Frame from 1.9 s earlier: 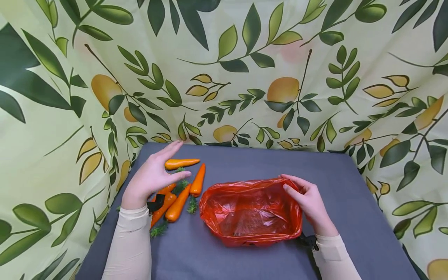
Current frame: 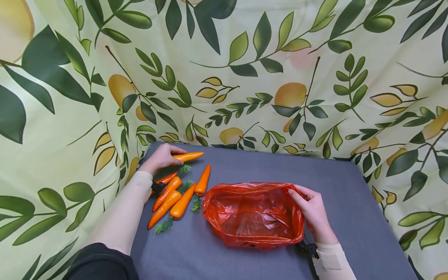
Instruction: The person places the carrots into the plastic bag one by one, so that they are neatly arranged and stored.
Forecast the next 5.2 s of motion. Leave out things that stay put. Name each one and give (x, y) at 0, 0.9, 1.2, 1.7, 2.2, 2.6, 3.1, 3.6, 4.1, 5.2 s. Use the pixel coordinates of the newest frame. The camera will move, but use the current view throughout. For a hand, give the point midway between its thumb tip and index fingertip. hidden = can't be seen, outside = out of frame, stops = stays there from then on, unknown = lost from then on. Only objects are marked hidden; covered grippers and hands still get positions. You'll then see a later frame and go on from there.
yellow-orange toy carrot: (188, 157) (211, 162) (228, 175) (252, 199) (260, 209) (259, 213) (257, 222) (257, 222) (257, 222) (253, 220)
left hand: (186, 158) (210, 163) (226, 176) (251, 199) (260, 211) (259, 215) (258, 223) (257, 225) (260, 218) (193, 170)

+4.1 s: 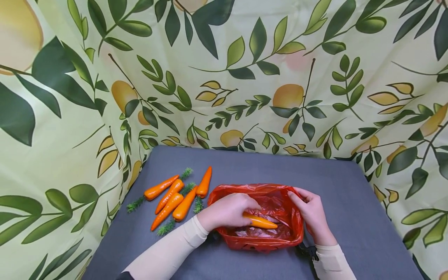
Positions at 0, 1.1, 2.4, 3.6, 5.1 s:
orange toy carrot: (160, 187) hidden (164, 184) (163, 180) (202, 172)
left hand: (260, 218) (194, 171) (165, 181) (164, 182) (205, 173)

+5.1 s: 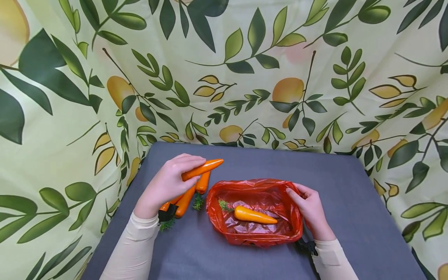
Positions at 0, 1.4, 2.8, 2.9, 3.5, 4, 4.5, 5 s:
orange toy carrot: (200, 170) (259, 205) (259, 221) (259, 221) (258, 226) (258, 230) stops
left hand: (204, 170) (262, 209) (263, 224) (263, 225) (261, 230) (263, 230) (264, 231) (267, 226)

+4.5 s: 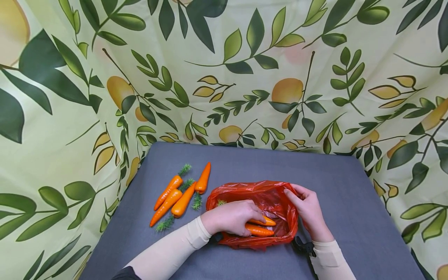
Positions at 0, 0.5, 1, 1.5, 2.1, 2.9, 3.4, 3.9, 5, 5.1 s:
left hand: (262, 231) (266, 226) (257, 212) (243, 195) (215, 181) (185, 176) (178, 178) (175, 179) (176, 183) (176, 183)

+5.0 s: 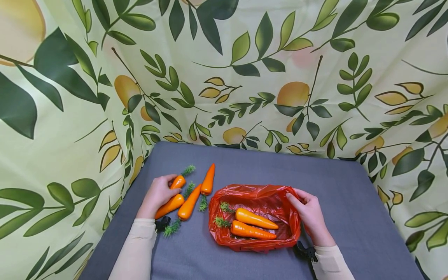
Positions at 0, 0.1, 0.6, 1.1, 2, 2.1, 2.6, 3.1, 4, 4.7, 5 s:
orange toy carrot: (176, 184) (177, 183) (175, 181) (177, 178) (187, 172) (190, 172) (208, 180) (224, 187) (244, 200) (250, 208) (250, 208)
left hand: (179, 183) (179, 183) (178, 180) (180, 178) (191, 171) (195, 171) (215, 178) (231, 187) (251, 201) (257, 210) (256, 211)

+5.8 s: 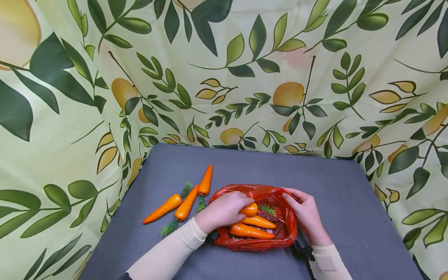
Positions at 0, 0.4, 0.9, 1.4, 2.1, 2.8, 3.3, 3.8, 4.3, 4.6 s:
orange toy carrot: (248, 210) (249, 209) (250, 209) (250, 206) (249, 203) (241, 203) stops
left hand: (252, 211) (254, 210) (254, 213) (256, 212) (254, 204) (251, 197) (240, 191) (220, 184) (207, 183) (196, 185)

